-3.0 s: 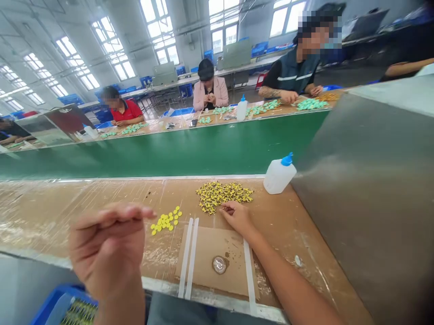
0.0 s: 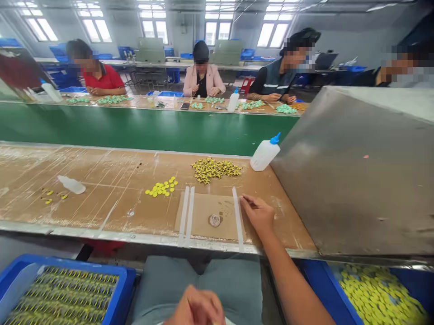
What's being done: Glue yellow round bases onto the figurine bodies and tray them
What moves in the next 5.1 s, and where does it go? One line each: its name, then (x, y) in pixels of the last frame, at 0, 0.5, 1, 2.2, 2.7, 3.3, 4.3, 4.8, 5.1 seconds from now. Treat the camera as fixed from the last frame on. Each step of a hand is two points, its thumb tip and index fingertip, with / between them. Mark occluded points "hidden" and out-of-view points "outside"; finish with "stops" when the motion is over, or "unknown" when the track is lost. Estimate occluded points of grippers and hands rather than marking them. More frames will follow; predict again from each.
yellow round base: hidden (189, 212) (188, 211) (187, 212) (186, 212) (205, 229) stops
yellow and black figurine body: hidden (220, 214) (219, 214) (219, 214) (218, 214) (216, 222) (211, 230) stops
left hand: (203, 321)/(208, 299) (189, 216)/(187, 210) (188, 214)/(186, 208) (187, 214)/(186, 208) (187, 214)/(185, 208) (203, 229)/(206, 224) stops
right hand: (242, 200)/(241, 198) (224, 214)/(223, 211) (222, 216)/(222, 215) (223, 216)/(221, 214) (222, 216)/(223, 215) (222, 224)/(224, 223) (217, 232)/(218, 229) stops

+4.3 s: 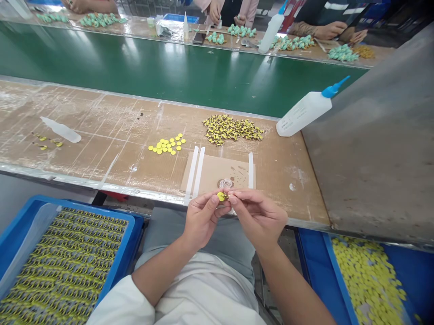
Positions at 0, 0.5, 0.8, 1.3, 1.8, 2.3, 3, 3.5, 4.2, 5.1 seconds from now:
yellow round base: (221, 196) (219, 196) (220, 196) (219, 197) (220, 202) (226, 208) (227, 229) (233, 229) (232, 239) (236, 240)
yellow and black figurine body: (226, 196) (223, 195) (224, 197) (222, 197) (224, 199) (228, 203) (227, 220) (232, 221) (232, 227) (237, 229)
left hand: (218, 196)/(223, 190) (218, 196)/(220, 189) (219, 196)/(221, 191) (219, 199)/(219, 193) (221, 203)/(220, 195) (226, 211)/(224, 200) (226, 230)/(216, 214) (228, 230)/(226, 217) (227, 242)/(205, 207) (230, 241)/(223, 216)
right hand: (232, 199)/(236, 197) (229, 199)/(232, 197) (230, 200)/(233, 196) (228, 201)/(228, 200) (231, 200)/(227, 200) (233, 204)/(233, 200) (230, 220)/(229, 213) (230, 220)/(231, 212) (238, 231)/(232, 218) (238, 231)/(236, 224)

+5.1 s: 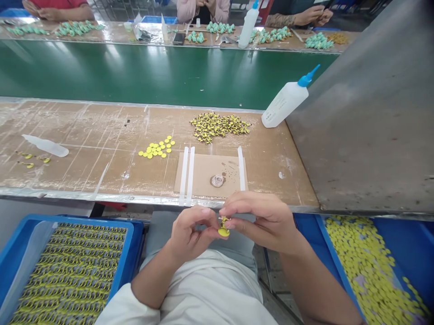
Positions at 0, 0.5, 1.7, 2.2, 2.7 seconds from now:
left hand: (221, 234)/(208, 211) (223, 232)/(211, 208) (226, 234)/(203, 211) (224, 234)/(206, 209) (224, 229)/(204, 202)
right hand: (226, 224)/(222, 217) (226, 221)/(222, 215) (227, 222)/(224, 215) (230, 222)/(225, 218) (227, 215)/(224, 212)

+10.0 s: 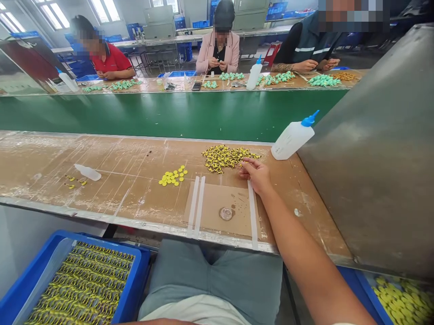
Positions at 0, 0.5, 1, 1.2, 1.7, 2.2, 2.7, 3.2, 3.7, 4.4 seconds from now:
yellow round base: hidden hidden hidden (209, 235) (203, 211) (204, 204) stops
yellow and black figurine body: hidden (237, 167) (235, 172) (235, 170) (242, 177) (240, 187) (240, 199) (230, 208) stops
right hand: (239, 161)/(243, 160) (235, 165)/(238, 165) (233, 171)/(235, 171) (234, 171)/(237, 171) (242, 178)/(242, 177) (240, 189)/(241, 187) (242, 197)/(245, 194) (234, 210)/(235, 209) stops

